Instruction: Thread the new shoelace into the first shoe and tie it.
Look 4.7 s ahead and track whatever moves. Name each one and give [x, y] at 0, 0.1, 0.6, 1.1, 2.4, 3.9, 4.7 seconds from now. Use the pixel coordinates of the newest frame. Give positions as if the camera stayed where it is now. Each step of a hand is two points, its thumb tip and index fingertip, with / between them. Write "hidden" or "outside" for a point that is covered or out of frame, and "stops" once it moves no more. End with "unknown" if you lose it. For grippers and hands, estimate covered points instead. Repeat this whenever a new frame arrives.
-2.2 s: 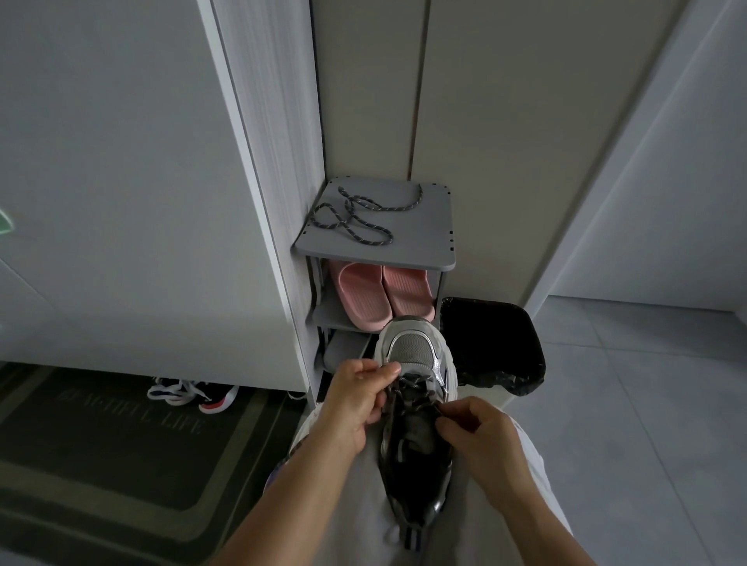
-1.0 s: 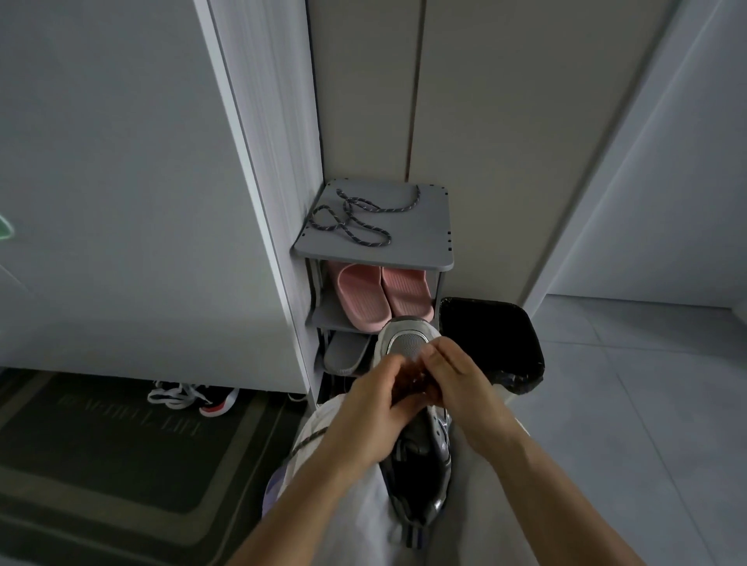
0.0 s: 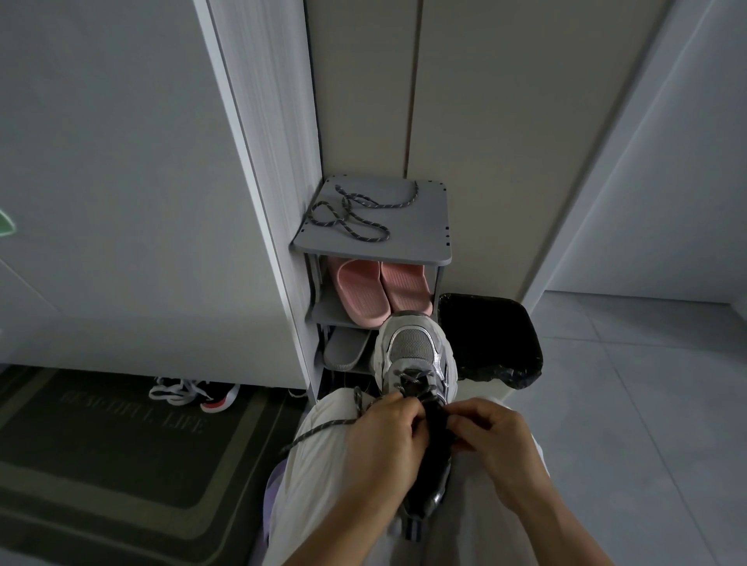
grey and white sneaker: [425, 418] [426, 418] [424, 416] [425, 416] [414, 419] [414, 419] [407, 417]
left hand: [432, 418]/[428, 418] [428, 426]/[420, 425] [423, 414]/[425, 410] [429, 400]/[432, 398] [370, 398]/[372, 394] [406, 365]/[410, 360] [379, 429]/[393, 414]
right hand: [448, 421]/[439, 410] [449, 421]/[440, 411] [449, 418]/[441, 408] [444, 412]/[437, 406] [515, 381]/[506, 391] [399, 385]/[399, 364] [391, 416]/[396, 422]

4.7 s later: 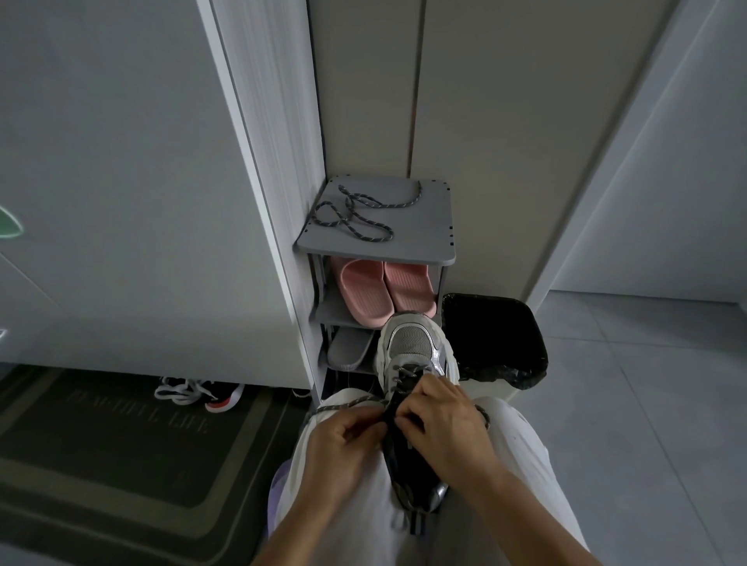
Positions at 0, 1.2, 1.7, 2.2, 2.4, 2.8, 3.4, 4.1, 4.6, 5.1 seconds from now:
grey and white sneaker: [411, 418] [415, 419] [416, 417] [415, 417] [415, 418] [416, 417] [416, 419] [426, 415] [426, 415] [418, 417]
dark speckled shoelace: [404, 385] [410, 391] [411, 391] [409, 390] [403, 389] [408, 391] [412, 391] [416, 389] stops
left hand: [383, 429]/[397, 414] [377, 414]/[386, 415] [367, 357]/[376, 362] [379, 392]/[383, 393] [373, 381]/[380, 380] [347, 392]/[351, 380] [407, 413]/[408, 407] [434, 413]/[434, 411] [434, 410]/[436, 415] [342, 398]/[348, 376]
right hand: [394, 417]/[400, 422] [428, 425]/[414, 396] [421, 414]/[427, 399] [452, 341]/[428, 354] [408, 402]/[406, 394] [428, 380]/[424, 379] [419, 425]/[434, 408] [450, 424]/[441, 407] [447, 418]/[442, 415] [594, 383]/[593, 381]

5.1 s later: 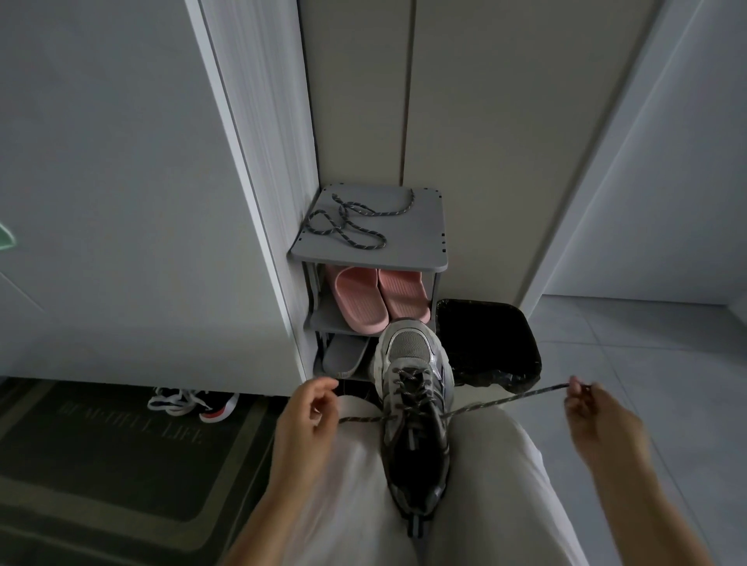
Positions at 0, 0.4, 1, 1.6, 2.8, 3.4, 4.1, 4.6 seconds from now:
dark speckled shoelace: [413, 400] [410, 396] [411, 396] [414, 397] [414, 420] [425, 418] [417, 417] [414, 415]
left hand: [337, 405]/[343, 383] [389, 429]/[394, 412] [416, 446]/[407, 409] [409, 430]/[407, 425] [399, 397]/[400, 399] [409, 417]/[411, 408] [383, 399]/[403, 370] [389, 390]/[391, 393]
right hand: [586, 386]/[585, 384] [443, 413]/[447, 441] [431, 413]/[443, 415] [424, 401]/[376, 389] [440, 408]/[391, 410] [451, 416]/[397, 409] [449, 411]/[396, 402] [445, 411]/[393, 403]

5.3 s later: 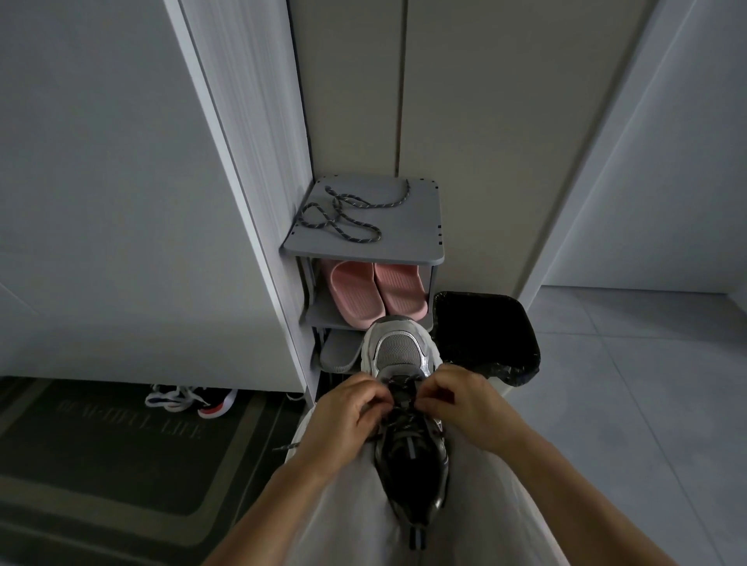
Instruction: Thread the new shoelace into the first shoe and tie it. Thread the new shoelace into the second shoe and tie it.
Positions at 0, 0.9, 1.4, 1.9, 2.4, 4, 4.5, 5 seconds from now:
grey and white sneaker: [407, 425] [408, 423] [408, 425] [411, 426] [417, 417] [447, 449] hidden hidden
dark speckled shoelace: [404, 411] [405, 406] [405, 413] [411, 410] [419, 405] [451, 428] hidden hidden
left hand: [394, 403]/[394, 404] [387, 416]/[385, 419] [371, 433]/[369, 450] [405, 431]/[383, 367] [419, 440]/[401, 369] unknown
right hand: [416, 403]/[415, 401] [427, 406]/[429, 410] [444, 442]/[445, 438] [411, 457]/[415, 384] [426, 429]/[439, 389] [466, 474]/[467, 435] unknown

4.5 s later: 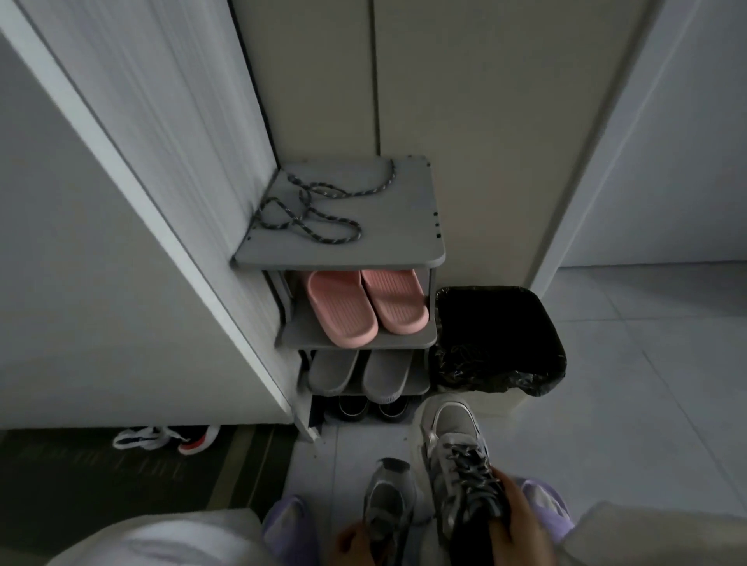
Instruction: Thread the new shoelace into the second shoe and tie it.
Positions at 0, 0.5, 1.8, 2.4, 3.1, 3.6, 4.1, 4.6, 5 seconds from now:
grey and white sneaker: hidden hidden [448, 514] [434, 506] [423, 523] [449, 547] [458, 542] [446, 522] [451, 545]

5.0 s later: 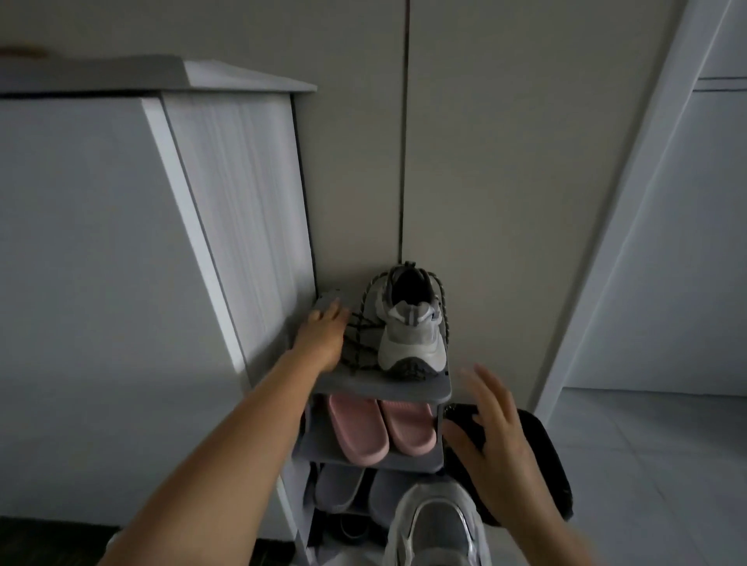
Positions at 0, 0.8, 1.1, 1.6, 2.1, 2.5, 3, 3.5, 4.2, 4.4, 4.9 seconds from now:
grey and white sneaker: [411, 324] [380, 324] [387, 321] [393, 326] stops
dark speckled shoelace: [385, 279] [369, 279] [366, 280] [369, 287] stops
grey and white sneaker: [438, 537] [438, 537] [438, 537] [438, 537] [438, 537] [438, 537] [438, 537] [438, 537] outside outside outside
dark speckled shoelace: [356, 333] [338, 303] [298, 267] [387, 505] [446, 530] outside outside [532, 555] [485, 552] [479, 560] [470, 560]
left hand: [330, 339]/[349, 297] [329, 294]/[338, 301] [255, 246]/[279, 247] [366, 481]/[389, 488] [364, 512]/[385, 509] [453, 537]/[476, 533] outside [429, 469]/[447, 467] outside outside [454, 557]/[451, 533]
right hand: [433, 417]/[454, 366] [384, 339]/[392, 299] [383, 322]/[393, 299] [383, 396]/[363, 408] [525, 493]/[516, 511] [461, 494]/[432, 524] [539, 450]/[504, 468] [571, 459]/[569, 506] [485, 547]/[481, 550] [476, 553]/[472, 555] [473, 544]/[462, 539]

